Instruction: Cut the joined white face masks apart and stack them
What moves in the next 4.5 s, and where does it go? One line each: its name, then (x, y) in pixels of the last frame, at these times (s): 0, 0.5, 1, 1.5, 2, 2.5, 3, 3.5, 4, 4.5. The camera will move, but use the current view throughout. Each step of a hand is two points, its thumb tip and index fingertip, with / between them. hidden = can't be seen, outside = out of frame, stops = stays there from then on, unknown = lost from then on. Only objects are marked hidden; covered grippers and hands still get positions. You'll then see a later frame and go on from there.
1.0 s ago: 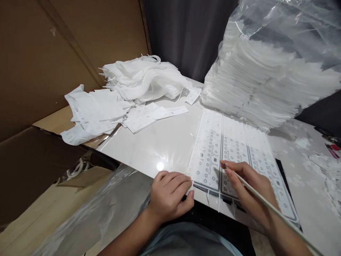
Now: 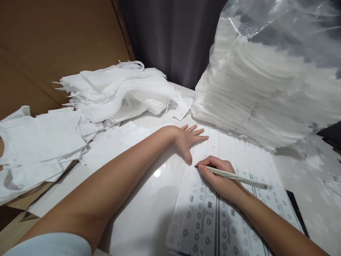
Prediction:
white craft knife: (232, 176) (218, 199) (257, 172) (249, 179) (228, 218) (281, 191) (274, 191) (271, 193) (304, 208) (300, 199)
right hand: (201, 165)/(198, 169) (199, 170)/(194, 176) (225, 161)/(223, 167) (219, 169)/(217, 173) (224, 176)/(213, 183) (242, 174)/(239, 178) (238, 174)/(234, 178) (238, 175)/(234, 181) (260, 177)/(255, 181) (257, 178)/(252, 181)

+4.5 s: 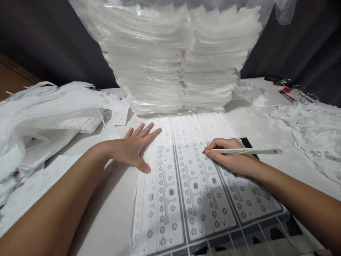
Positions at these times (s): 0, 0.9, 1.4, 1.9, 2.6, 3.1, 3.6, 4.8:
white craft knife: (242, 151) (266, 144) (265, 145) (252, 171) (270, 139) (275, 130) (278, 130) (286, 133)
left hand: (151, 172)/(160, 129) (151, 171)/(160, 128) (150, 169)/(158, 128) (150, 168)/(159, 128) (171, 152)/(174, 133) (221, 146)/(221, 147) (216, 142)/(217, 146) (197, 150)/(198, 155)
right hand: (207, 151)/(206, 155) (227, 142)/(230, 146) (226, 145)/(225, 147) (230, 148)/(227, 154) (230, 134)/(233, 139) (240, 125)/(243, 131) (243, 125)/(249, 130) (243, 139)/(247, 142)

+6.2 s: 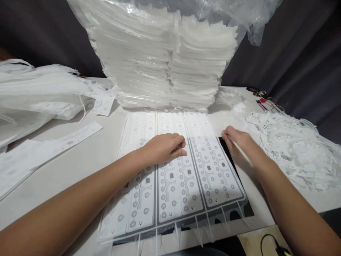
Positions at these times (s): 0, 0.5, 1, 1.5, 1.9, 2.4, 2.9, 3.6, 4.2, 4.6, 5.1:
white craft knife: (239, 149) (268, 179) (264, 183) (277, 191) (247, 188) (240, 189) (225, 195) (211, 222) (211, 210) (207, 202) (186, 232)
left hand: (185, 152)/(180, 150) (187, 163)/(187, 156) (188, 180)/(198, 169) (186, 183)/(196, 169) (186, 183)/(197, 169) (186, 183)/(195, 170) (180, 137)/(169, 144) (182, 145)/(185, 129) (170, 177)/(184, 147) (173, 178)/(186, 150) (155, 195)/(184, 151)
right hand: (222, 137)/(222, 141) (229, 165)/(228, 167) (226, 168)/(225, 170) (239, 161)/(235, 162) (211, 170)/(210, 172) (230, 164)/(224, 158) (191, 177)/(191, 183) (186, 184)/(182, 186) (176, 187)/(175, 190) (173, 184)/(174, 190) (178, 189)/(171, 186)

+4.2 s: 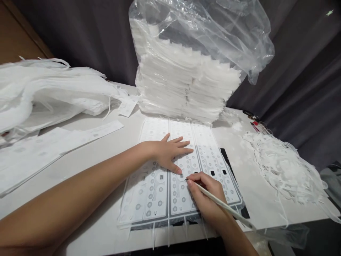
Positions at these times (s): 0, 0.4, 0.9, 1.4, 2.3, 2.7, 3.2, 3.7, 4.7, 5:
white craft knife: (218, 201) (215, 196) (195, 222) (222, 213) (216, 198) (200, 235) (204, 212) (191, 228) (256, 205) (262, 199)
white patterned sheet of joined pieces: (178, 171) (178, 171) (178, 171) (186, 171) (192, 176) stops
left hand: (182, 174)/(193, 151) (183, 176)/(195, 154) (168, 189)/(193, 154) (182, 181)/(195, 154) (172, 185)/(194, 153) unknown
right hand: (190, 180)/(187, 185) (186, 179)/(185, 186) (189, 184)/(181, 183) (191, 185)/(188, 184) (184, 187)/(182, 191) (185, 194)/(180, 198) (170, 194)/(167, 199) (162, 202)/(156, 208) (234, 174)/(232, 174) (232, 168)/(229, 168)

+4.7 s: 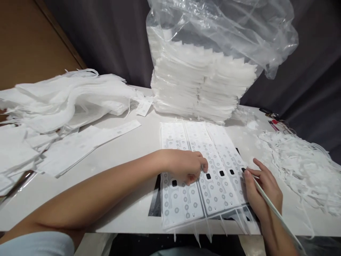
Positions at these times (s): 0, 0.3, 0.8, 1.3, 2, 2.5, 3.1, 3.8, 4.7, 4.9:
white craft knife: (272, 206) (278, 200) (206, 144) (206, 148) (200, 152) (197, 152) (196, 151) (196, 151) (198, 155) (198, 155)
white patterned sheet of joined pieces: (204, 172) (204, 173) (204, 173) (204, 172) (204, 172) (204, 172) (204, 172) (211, 164) (207, 170) (207, 170)
narrow white strip: hidden hidden hidden hidden hidden hidden (164, 185) (48, 147) (146, 161) (144, 168)
left hand: (188, 177)/(184, 184) (186, 177)/(189, 185) (189, 179)/(186, 183) (177, 170)/(177, 174) (175, 158)/(175, 159) (165, 146)/(167, 151) (172, 150)/(173, 153) unknown
right hand: (247, 173)/(245, 173) (245, 166)/(242, 166) (183, 135)/(183, 141) (182, 144)/(183, 150) (179, 150)/(184, 160) (178, 146)/(188, 154) stops

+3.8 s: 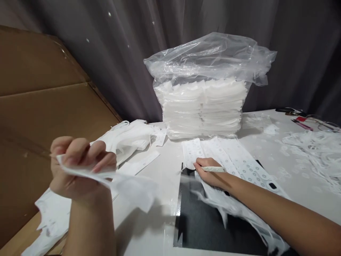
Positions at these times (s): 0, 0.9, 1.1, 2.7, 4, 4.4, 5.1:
white craft knife: (211, 169) (214, 173) (215, 173) hidden (223, 161) stops
white patterned sheet of joined pieces: (232, 181) (231, 189) stops
narrow white strip: (109, 181) (168, 185) (167, 191) (170, 175) stops
left hand: (66, 165)/(55, 156) (174, 164)/(180, 165) (176, 163)/(180, 164) (225, 152)/(221, 161) (201, 172)/(202, 174) (202, 170)/(203, 173) (202, 169)/(203, 172)

